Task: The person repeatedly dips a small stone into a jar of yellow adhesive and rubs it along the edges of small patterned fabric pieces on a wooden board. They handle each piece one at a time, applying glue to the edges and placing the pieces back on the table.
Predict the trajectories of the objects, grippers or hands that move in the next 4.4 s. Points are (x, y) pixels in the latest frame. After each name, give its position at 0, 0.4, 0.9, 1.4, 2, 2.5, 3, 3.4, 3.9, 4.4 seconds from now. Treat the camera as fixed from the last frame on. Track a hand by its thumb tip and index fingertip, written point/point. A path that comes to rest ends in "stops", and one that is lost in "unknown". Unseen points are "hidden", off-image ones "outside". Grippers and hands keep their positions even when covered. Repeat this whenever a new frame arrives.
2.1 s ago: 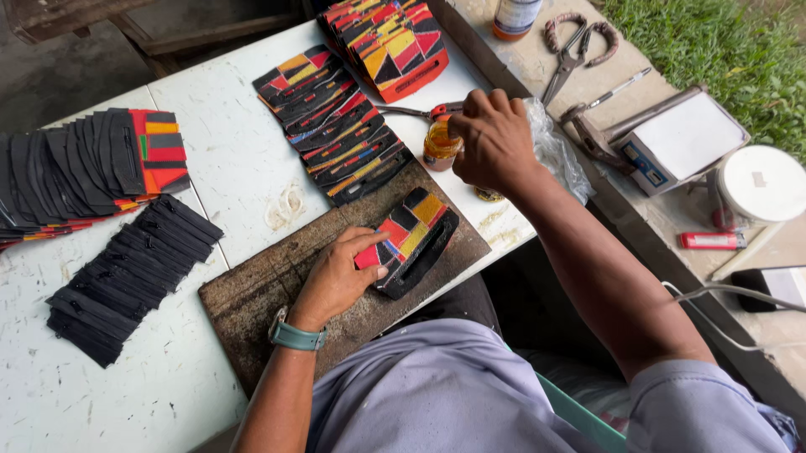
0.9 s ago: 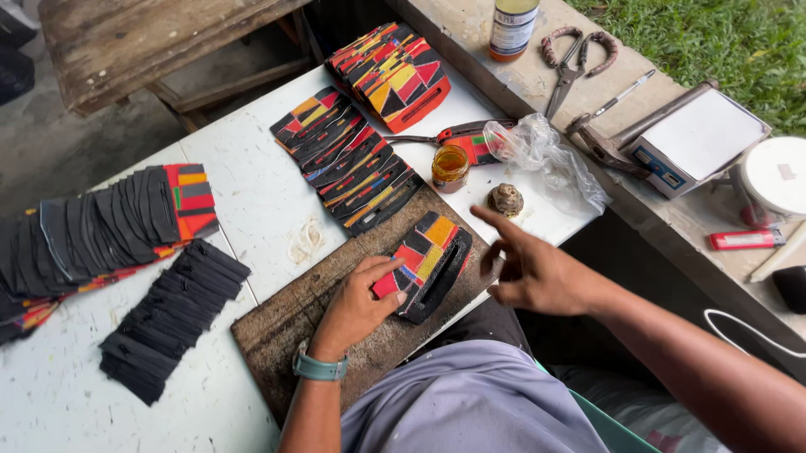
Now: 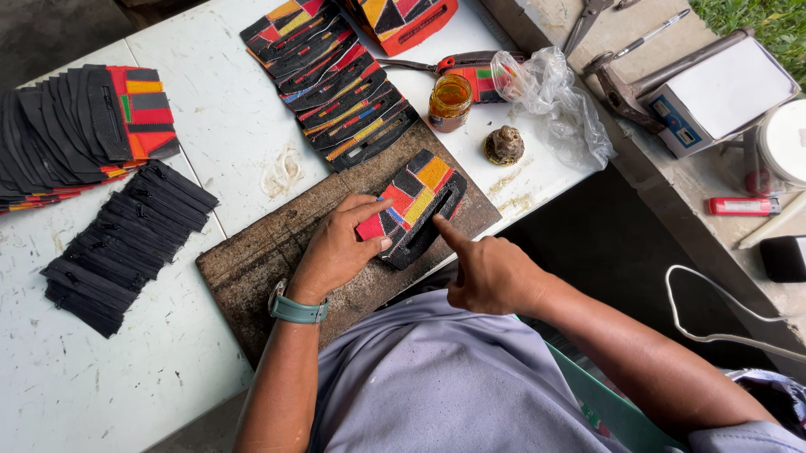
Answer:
right hand: (460, 288)/(441, 209) (452, 310)/(429, 240) (446, 279)/(413, 246) (448, 268)/(423, 234) (446, 268)/(419, 237) (470, 219)/(453, 188) (425, 276)/(397, 243) (435, 278)/(409, 254) (468, 207)/(458, 192) (461, 212)/(443, 185)

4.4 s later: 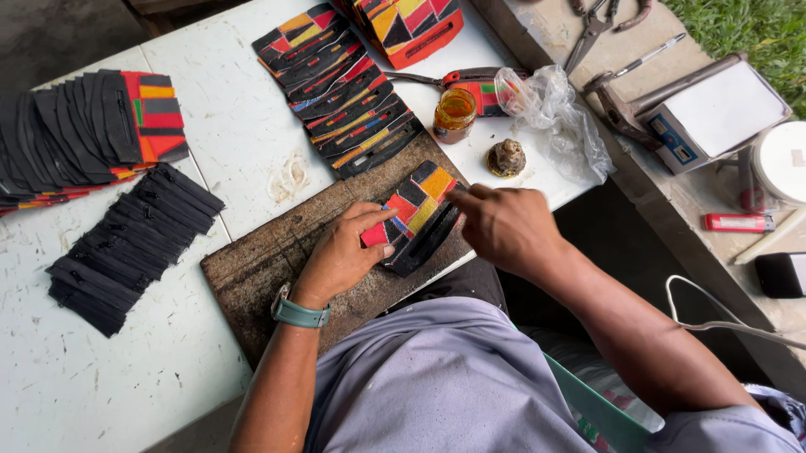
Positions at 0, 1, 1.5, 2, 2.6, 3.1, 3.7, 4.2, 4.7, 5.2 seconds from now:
patchwork fabric piece with red corner, blue stripe and yellow blocks: (414, 218) (351, 169) (292, 184) (278, 197) (267, 41) outside (287, 13) stops
left hand: (390, 250)/(393, 210) (298, 194)/(287, 183) (256, 196)/(238, 178) (241, 215)/(226, 202) (231, 70)/(215, 51) (267, 22)/(261, 2) (273, 23)/outside (403, 230)/(379, 200) (414, 229)/(398, 196) (396, 229)/(400, 202)
right hand: (468, 219)/(450, 192) (497, 215)/(489, 182) (498, 196)/(497, 162) (498, 188)/(495, 157) (499, 186)/(497, 153) (495, 183)/(499, 172) (501, 155)/(504, 120) (471, 146)/(462, 106) (465, 138)/(467, 109) (499, 201)/(473, 132)

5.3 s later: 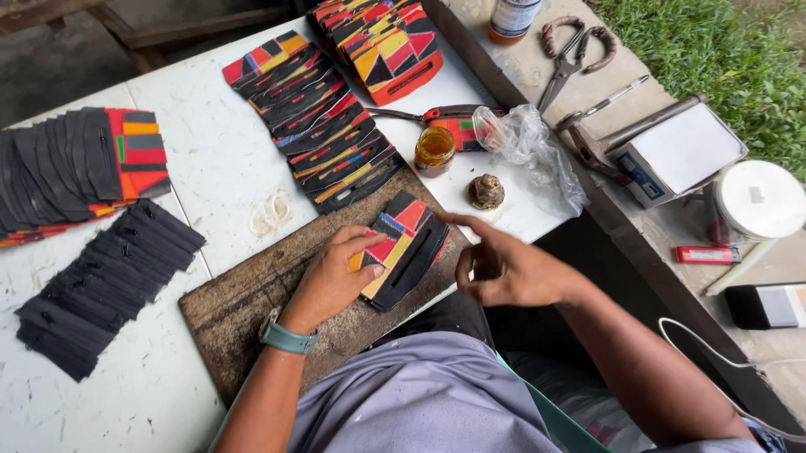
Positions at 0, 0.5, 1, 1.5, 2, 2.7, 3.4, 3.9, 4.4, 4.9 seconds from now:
right hand: (476, 294)/(439, 220) (449, 296)/(428, 230) (431, 265)/(426, 234) (445, 183)/(440, 154) (448, 181)/(445, 150) (453, 206)/(444, 168) (440, 333)/(420, 248) (426, 345)/(395, 289) (460, 276)/(445, 225) (450, 270)/(444, 243)

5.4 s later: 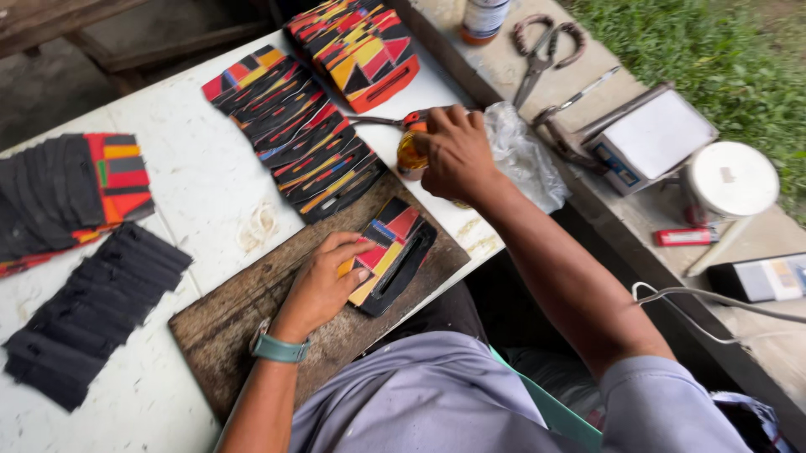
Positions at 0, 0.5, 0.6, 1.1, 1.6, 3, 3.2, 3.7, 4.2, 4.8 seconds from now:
patchwork fabric piece with long yellow strip and blue stripe: (389, 255) (388, 256) (389, 254) (387, 253) (387, 254) (387, 256) (386, 256) (386, 257) (382, 251) (248, 230)
left hand: (366, 274)/(372, 245) (367, 277)/(371, 245) (364, 279)/(369, 244) (365, 280)/(369, 245) (365, 280)/(369, 246) (366, 280)/(370, 249) (366, 280)/(370, 249) (366, 280)/(369, 248) (364, 278)/(359, 235) (212, 245)/(206, 221)
right hand: (435, 172)/(421, 149) (429, 174)/(423, 135) (461, 242)/(437, 169) (451, 305)/(424, 232) (430, 335)/(408, 259) (430, 293)/(413, 253) (431, 282)/(413, 241) (417, 318)/(396, 261) (405, 317)/(376, 287) (411, 295)/(391, 268)

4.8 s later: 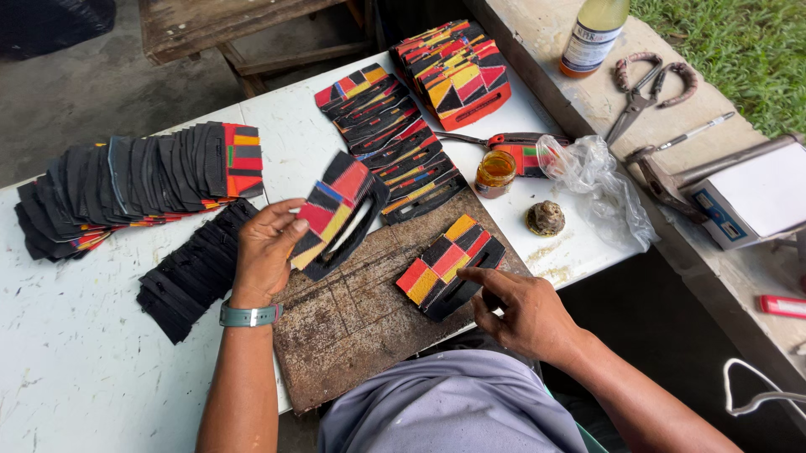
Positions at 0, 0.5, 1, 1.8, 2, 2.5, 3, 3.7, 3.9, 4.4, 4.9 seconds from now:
patchwork fabric piece with long yellow strip and blue stripe: (338, 216) (329, 232) stops
patchwork fabric piece with red and yellow checks: (450, 267) (450, 267) (450, 267) (452, 250) (452, 257) stops
left hand: (306, 225)/(304, 203) (307, 227)/(312, 213) (316, 218)/(308, 198) (431, 268)/(416, 239) (428, 270)/(427, 245) (429, 278)/(433, 248) stops
right hand: (478, 302)/(463, 272) (496, 266)/(490, 234) (507, 196)/(503, 160) (515, 207)/(508, 167) (508, 305)/(494, 214) (493, 315)/(483, 241) (480, 335)/(460, 265) (472, 330)/(448, 282) (495, 292)/(481, 243) (507, 279)/(499, 246) (520, 193)/(511, 166)

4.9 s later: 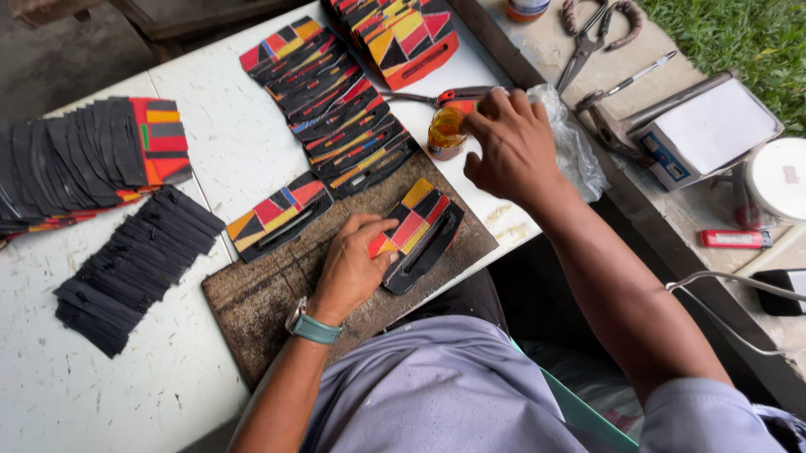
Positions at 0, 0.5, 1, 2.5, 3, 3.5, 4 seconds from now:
right hand: (475, 159)/(464, 132) (460, 156)/(453, 135) (485, 292)/(453, 203) (476, 162)/(456, 128) (461, 161)/(452, 134) (467, 198)/(447, 148) (472, 283)/(453, 216)

